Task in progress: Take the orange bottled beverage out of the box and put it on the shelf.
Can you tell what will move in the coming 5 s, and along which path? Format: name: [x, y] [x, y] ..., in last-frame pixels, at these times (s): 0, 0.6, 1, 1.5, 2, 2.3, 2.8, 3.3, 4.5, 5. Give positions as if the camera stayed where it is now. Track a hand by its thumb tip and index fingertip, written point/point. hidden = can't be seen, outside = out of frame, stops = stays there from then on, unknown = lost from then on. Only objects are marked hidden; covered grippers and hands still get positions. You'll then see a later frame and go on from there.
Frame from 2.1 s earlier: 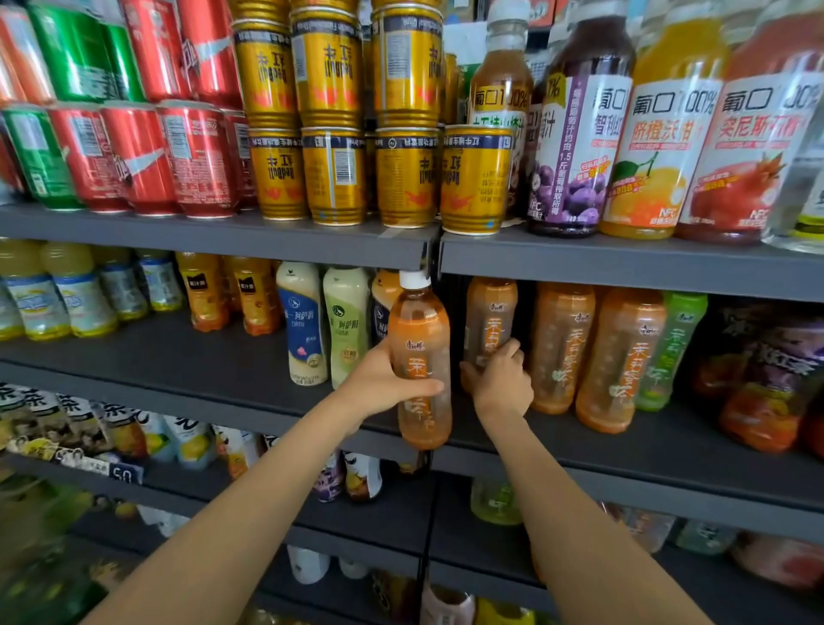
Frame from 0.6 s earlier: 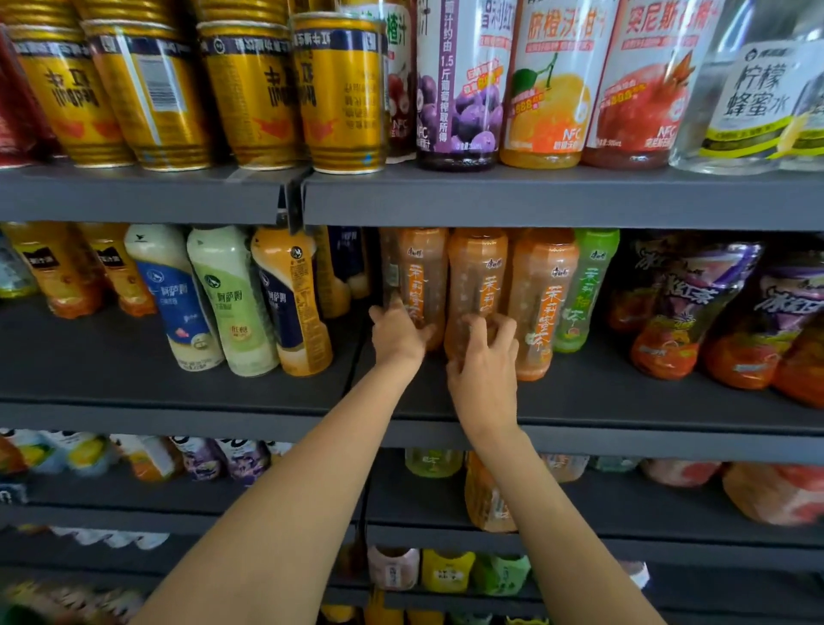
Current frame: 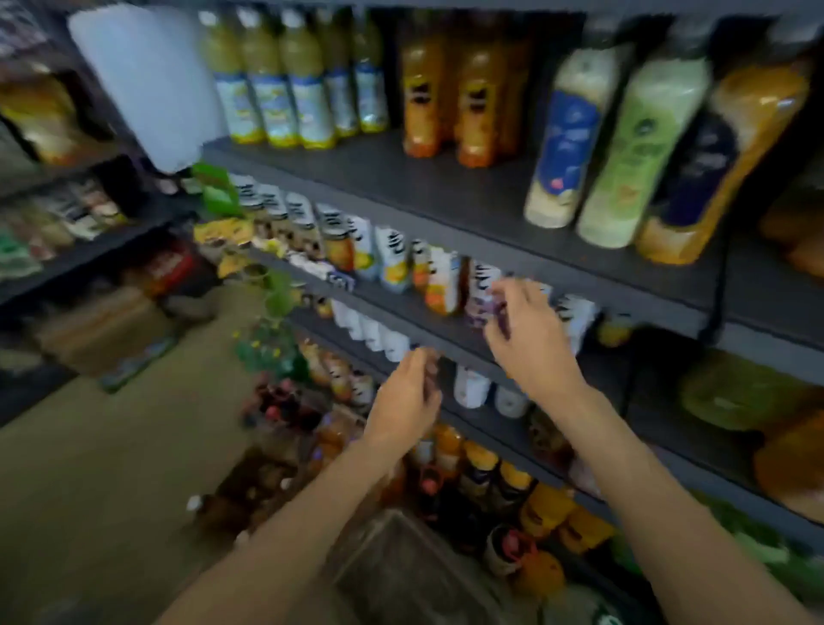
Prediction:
white-capped orange tea bottle: hidden [207, 469] [246, 473] [171, 484] [108, 539] [122, 512] [211, 367] outside outside outside
white-capped orange tea bottle: hidden [210, 516] [210, 516] [210, 516] [210, 517] [216, 490] [311, 344] outside outside outside
left hand: [433, 387]/[435, 360] [117, 543]/[126, 542] [184, 526]/[187, 520] [198, 498]/[190, 485] [137, 540]/[111, 533] [146, 505]/[123, 495] [253, 383]/[234, 323] outside outside [823, 258]/[790, 226]
right hand: [493, 313]/[492, 289] [238, 498]/[248, 489] [270, 491]/[272, 478] [157, 488]/[165, 476] [198, 507]/[186, 505] [198, 478]/[209, 463] [285, 311]/[311, 286] outside outside outside

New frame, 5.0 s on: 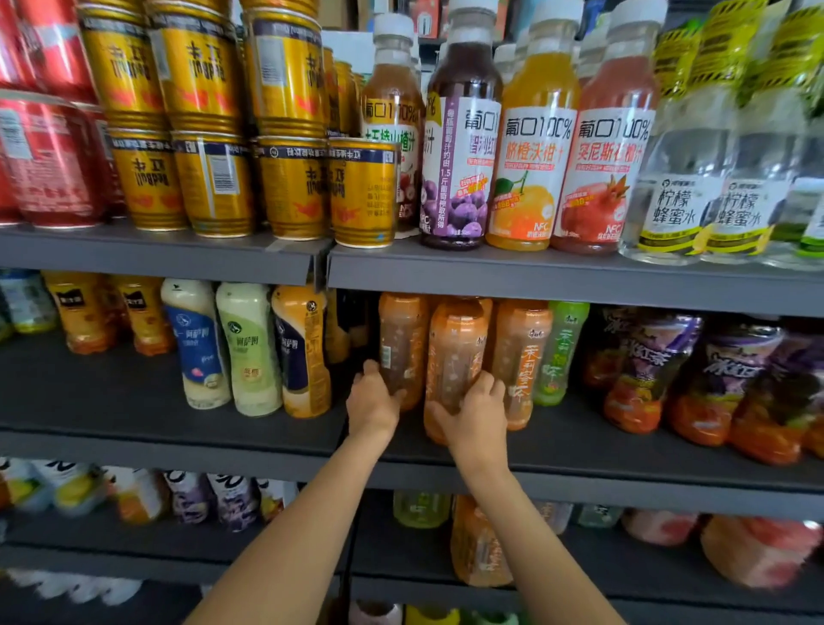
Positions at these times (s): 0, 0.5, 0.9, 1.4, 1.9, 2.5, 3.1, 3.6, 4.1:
white-capped orange tea bottle: [456, 365] [442, 354] [432, 349] stops
white-capped orange tea bottle: outside outside outside outside outside outside outside outside [471, 401]
left hand: [399, 388]/[380, 368] [393, 376]/[378, 357] [351, 413]/[360, 382] outside outside outside outside outside [380, 448]/[385, 405]
right hand: [429, 399]/[473, 373] [422, 381]/[459, 369] [406, 386]/[440, 357] outside outside outside outside outside [427, 454]/[485, 415]

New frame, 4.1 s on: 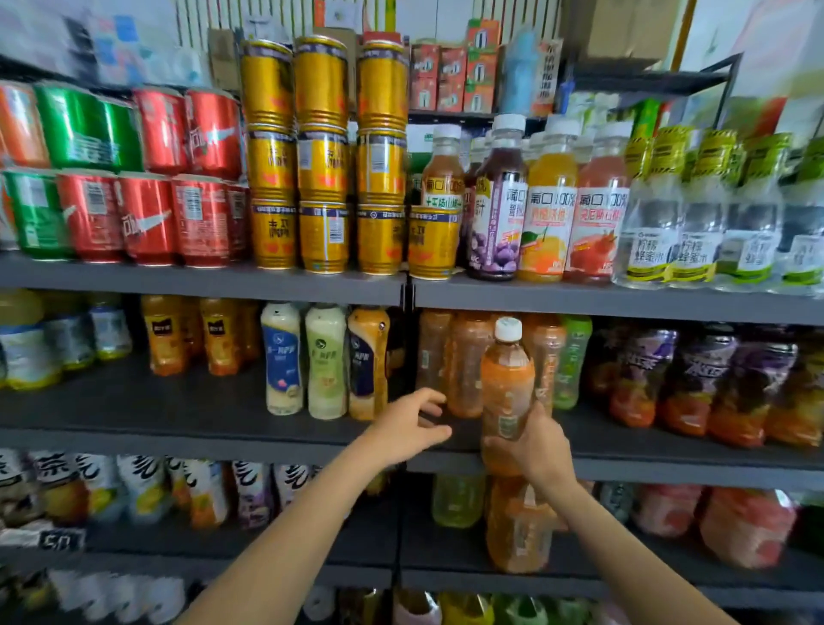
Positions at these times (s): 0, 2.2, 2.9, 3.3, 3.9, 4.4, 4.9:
left hand: [454, 422]/[450, 395] outside outside outside outside outside outside
right hand: [481, 434]/[521, 406] outside outside outside outside outside outside

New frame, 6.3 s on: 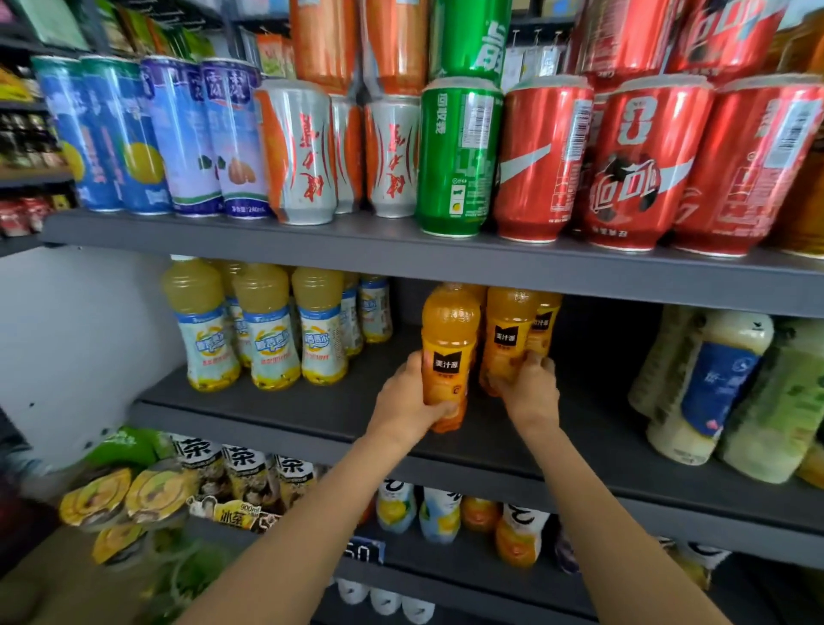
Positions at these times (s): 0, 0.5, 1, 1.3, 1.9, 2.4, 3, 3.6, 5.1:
yellow-capped orange juice bottle: [448, 357] [456, 336] stops
yellow-capped orange juice bottle: outside outside outside outside outside outside outside outside [428, 370]
yellow-capped orange juice bottle: outside outside outside outside outside outside outside outside [534, 383]
left hand: [453, 403]/[432, 358] [447, 376]/[433, 343] outside outside outside outside outside outside [455, 384]/[427, 333]
right hand: [489, 375]/[528, 353] [527, 385]/[537, 360] outside outside outside outside outside outside [499, 394]/[555, 345]

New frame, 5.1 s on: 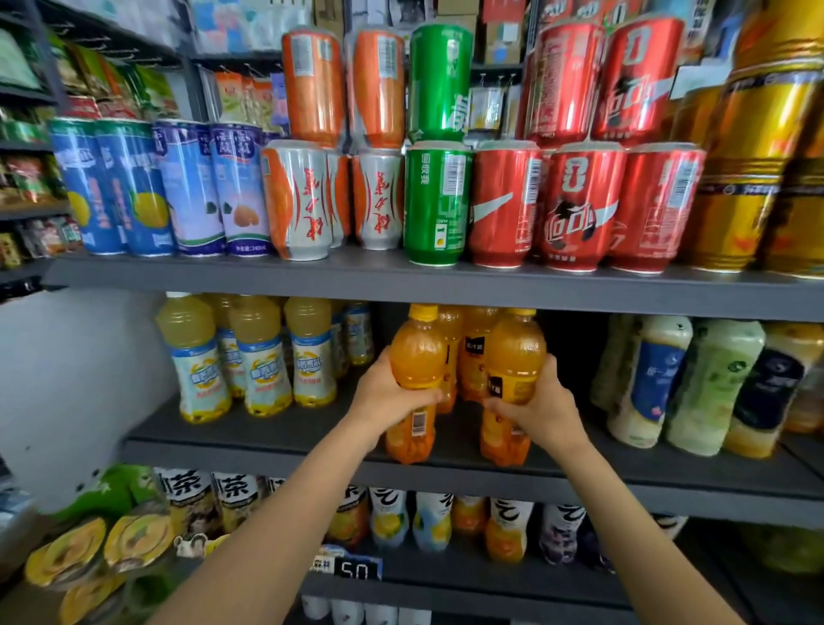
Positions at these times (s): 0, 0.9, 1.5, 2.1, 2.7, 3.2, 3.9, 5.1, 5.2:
yellow-capped orange juice bottle: [416, 384] [477, 373] [484, 356] hidden hidden hidden hidden [481, 364] [481, 364]
yellow-capped orange juice bottle: [511, 387] [523, 356] stops
yellow-capped orange juice bottle: outside outside outside outside outside outside outside [369, 466] [403, 428]
yellow-capped orange juice bottle: outside outside outside outside outside outside outside [579, 451] [579, 420]
left hand: [445, 393]/[415, 350] [490, 405]/[463, 365] [349, 458]/[358, 445] outside outside outside outside [415, 489]/[375, 454] [441, 452]/[399, 412]
right hand: [482, 399]/[526, 353] [489, 422]/[494, 388] [455, 402]/[489, 384] outside outside outside outside [597, 353]/[616, 360] [591, 348]/[614, 348]

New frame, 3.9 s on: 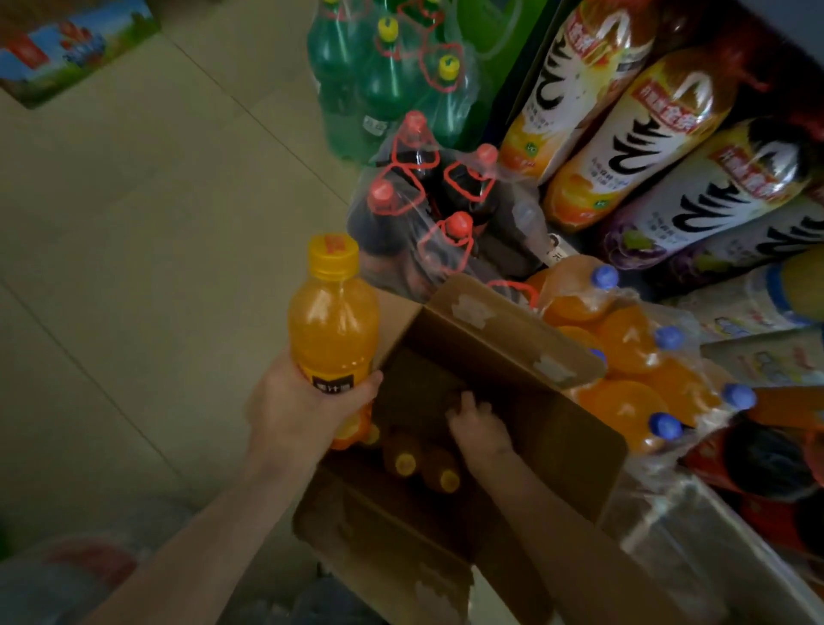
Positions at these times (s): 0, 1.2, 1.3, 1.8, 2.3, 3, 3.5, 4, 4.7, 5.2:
yellow-capped orange juice bottle: [443, 473] [443, 473] [443, 473] [443, 473] [443, 473] [443, 473] [443, 473] [442, 477] [380, 347] [294, 356]

